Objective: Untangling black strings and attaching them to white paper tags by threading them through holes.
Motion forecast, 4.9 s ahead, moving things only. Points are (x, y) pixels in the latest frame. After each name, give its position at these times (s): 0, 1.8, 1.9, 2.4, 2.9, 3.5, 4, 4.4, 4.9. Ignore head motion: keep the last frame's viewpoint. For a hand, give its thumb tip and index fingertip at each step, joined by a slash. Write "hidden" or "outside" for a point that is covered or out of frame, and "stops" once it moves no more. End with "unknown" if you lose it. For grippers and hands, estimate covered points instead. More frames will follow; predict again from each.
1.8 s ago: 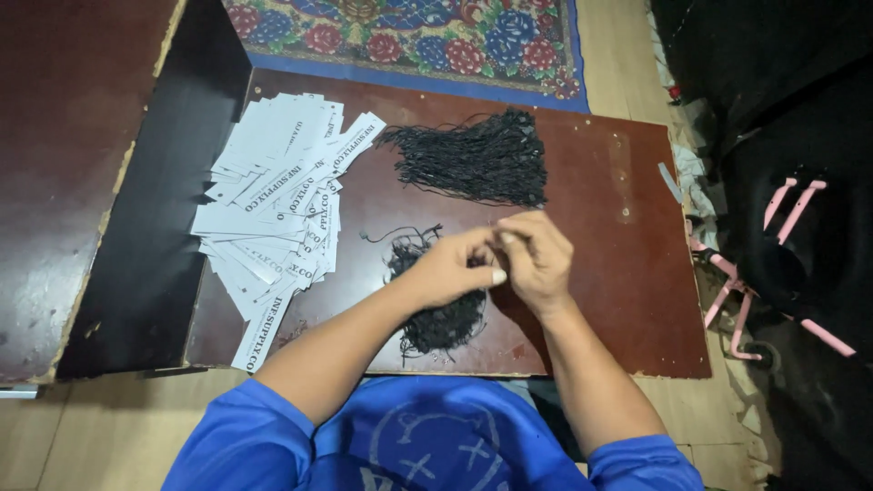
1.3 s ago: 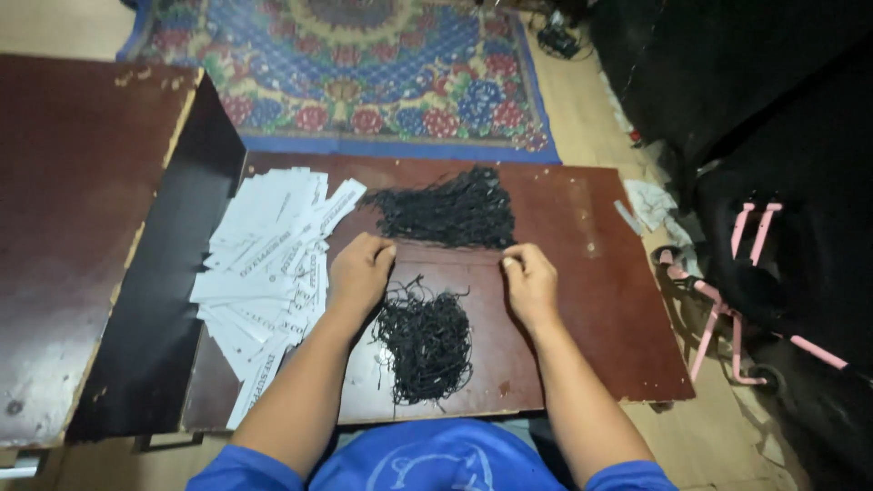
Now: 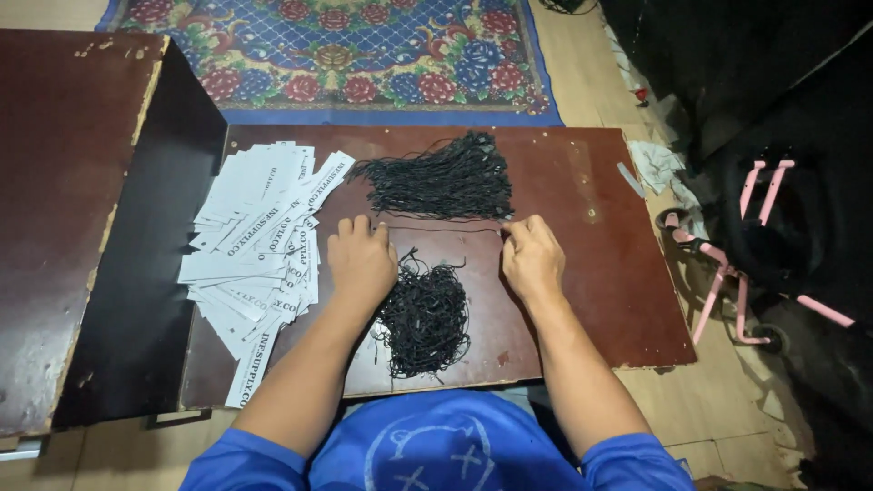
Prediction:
single black string: hidden hidden hidden hidden hidden hidden (450, 263) (460, 251) (459, 241)
left hand: (387, 245)/(382, 230) (367, 220)/(354, 193) (367, 219)/(356, 194) (413, 242)/(415, 224) (396, 236)/(398, 222) (404, 250)/(411, 241) (453, 282)/(446, 280) (429, 275)/(434, 274) (416, 255)/(418, 259)

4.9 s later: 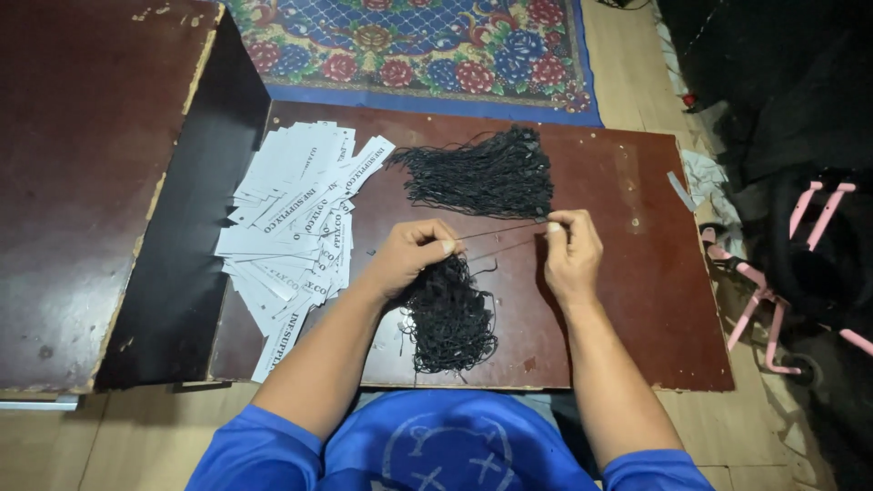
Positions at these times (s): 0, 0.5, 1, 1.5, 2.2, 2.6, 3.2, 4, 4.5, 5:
single black string: (501, 236) (510, 243) (495, 240) (507, 249) (505, 241) (488, 242) (483, 260) (489, 246) (486, 261) (491, 256)
left hand: (457, 246)/(458, 250) (460, 278)/(460, 277) (452, 262)/(457, 260) (454, 263)/(453, 258) (456, 258)/(453, 257) (448, 238)/(450, 238) (463, 278)/(463, 254) (448, 255)/(460, 236) (461, 252)/(464, 227) (476, 262)/(479, 254)
right hand: (557, 221)/(551, 218) (571, 217)/(565, 218) (547, 224)/(543, 226) (577, 217)/(569, 221) (557, 222)/(551, 226) (532, 232)/(531, 229) (503, 250)/(491, 253) (520, 239)/(509, 246) (514, 245)/(505, 249) (505, 248)/(500, 249)

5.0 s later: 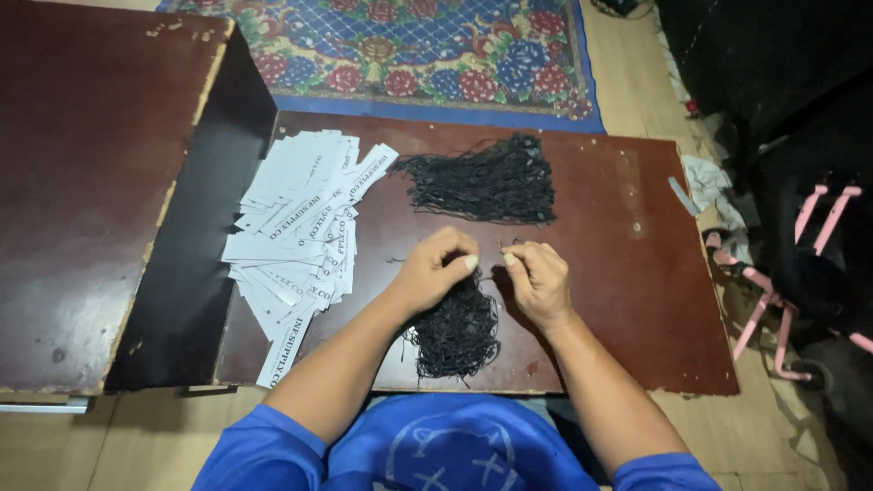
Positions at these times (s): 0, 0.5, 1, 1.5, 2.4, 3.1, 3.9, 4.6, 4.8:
single black string: (492, 261) (484, 250) (470, 236) (475, 238) (476, 227) hidden hidden hidden hidden
single black string: hidden hidden hidden hidden hidden hidden (500, 255) (502, 265) (512, 269)
left hand: (478, 266)/(481, 259) (464, 249)/(473, 253) (420, 232)/(415, 227) (413, 244)/(413, 242) (423, 240)/(414, 232) (432, 233)/(417, 210) (476, 275)/(475, 279) (486, 273)/(484, 227) (496, 296)/(493, 296)
right hand: (506, 253)/(501, 254) (505, 252)/(500, 252) (525, 244)/(525, 238) (551, 252)/(536, 246) (541, 250)/(537, 239) (499, 258)/(494, 245) (534, 239)/(528, 236) (524, 249)/(514, 248) (535, 243)/(528, 243)

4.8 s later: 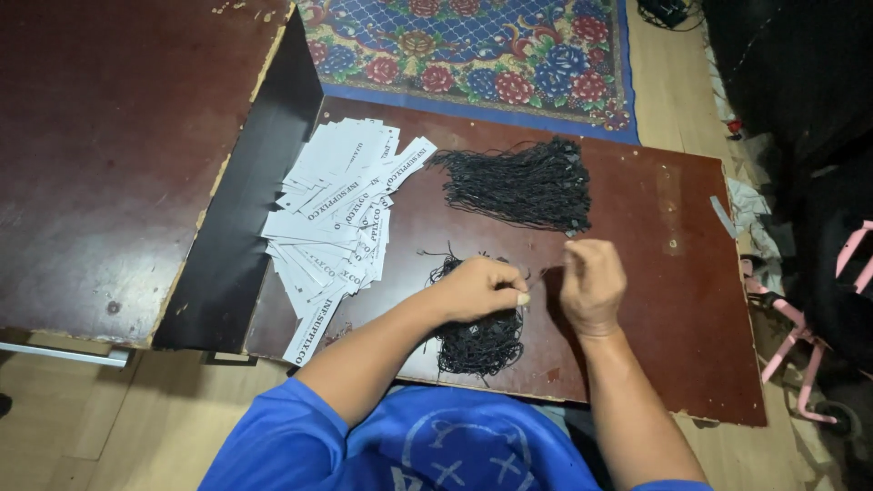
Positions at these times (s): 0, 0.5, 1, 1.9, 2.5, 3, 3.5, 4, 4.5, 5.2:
single black string: (544, 273) (544, 247) (507, 239) (510, 234) (510, 234) (512, 224) hidden hidden hidden hidden
left hand: (525, 298)/(522, 297) (495, 253)/(495, 257) (450, 228)/(441, 226) (447, 237)/(448, 236) (447, 234)/(452, 230) (456, 235)/(454, 213) (475, 243)/(471, 210) (475, 243)/(463, 214) (497, 260)/(489, 235) (480, 270)/(482, 260)
right hand: (571, 249)/(564, 248) (608, 239)/(605, 238) (568, 253)/(570, 247) (581, 260)/(568, 255) (578, 261)/(566, 256) (580, 259)/(571, 246) (580, 258)/(572, 242) (571, 254)/(583, 238) (557, 260)/(554, 246) (503, 286)/(501, 284)

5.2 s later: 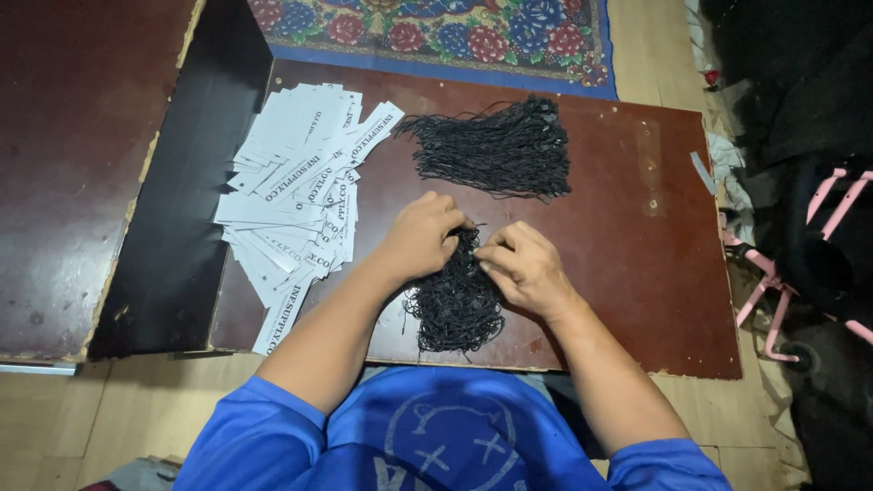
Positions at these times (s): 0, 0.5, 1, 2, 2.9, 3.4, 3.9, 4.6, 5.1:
single black string: (476, 252) (487, 244) (489, 238) (489, 198) (485, 208) (483, 208) (484, 200) hidden hidden
left hand: (457, 244)/(458, 233) (453, 241)/(460, 232) (486, 249)/(496, 218) (433, 195)/(429, 193) (422, 202)/(416, 199) (417, 212)/(417, 207) (421, 207)/(419, 201) (482, 240)/(480, 218) (477, 239)/(473, 210)
right hand: (481, 260)/(479, 257) (500, 240)/(497, 244) (506, 241)/(496, 237) (554, 215)/(554, 208) (549, 222)/(549, 211) (553, 224)/(543, 222) (555, 225)/(547, 214) (498, 241)/(491, 221) (518, 229)/(516, 215)

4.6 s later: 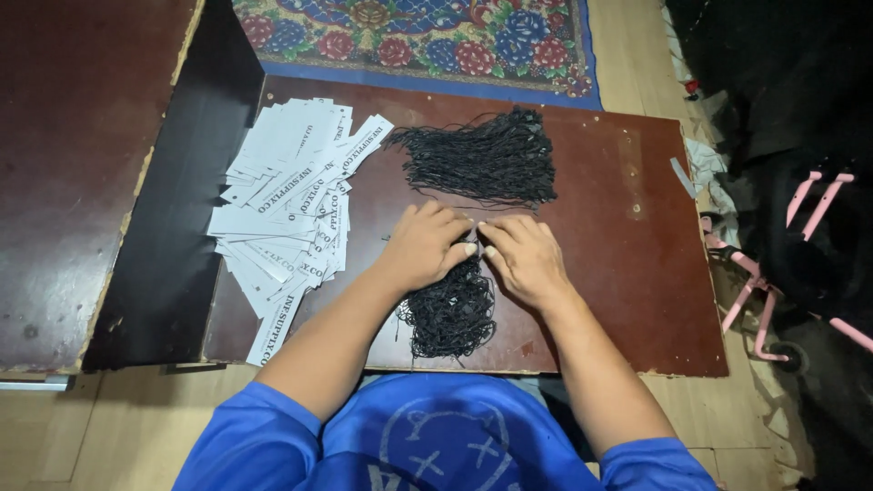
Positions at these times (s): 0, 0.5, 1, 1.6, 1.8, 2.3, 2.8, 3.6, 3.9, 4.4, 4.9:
single black string: hidden hidden hidden (481, 262) (481, 261) (483, 256) (477, 250) (501, 231) (501, 235) (496, 219) (477, 217)
left hand: (473, 246)/(470, 225) (468, 245)/(463, 217) (452, 229)/(456, 216) (451, 238)/(438, 234) (448, 251)/(441, 249) (450, 219)/(446, 221) (476, 251)/(476, 239) (466, 245)/(463, 251) (462, 249)/(459, 249) (443, 221)/(446, 225) (419, 213)/(411, 211)
right hand: (489, 247)/(482, 227) (508, 234)/(505, 221) (506, 238)/(500, 232) (483, 267)/(489, 269) (485, 261)/(489, 263) (493, 247)/(493, 246) (480, 257)/(479, 257) (546, 218)/(537, 213) (556, 217)/(548, 210) (561, 215)/(555, 210) (539, 225)/(537, 218)

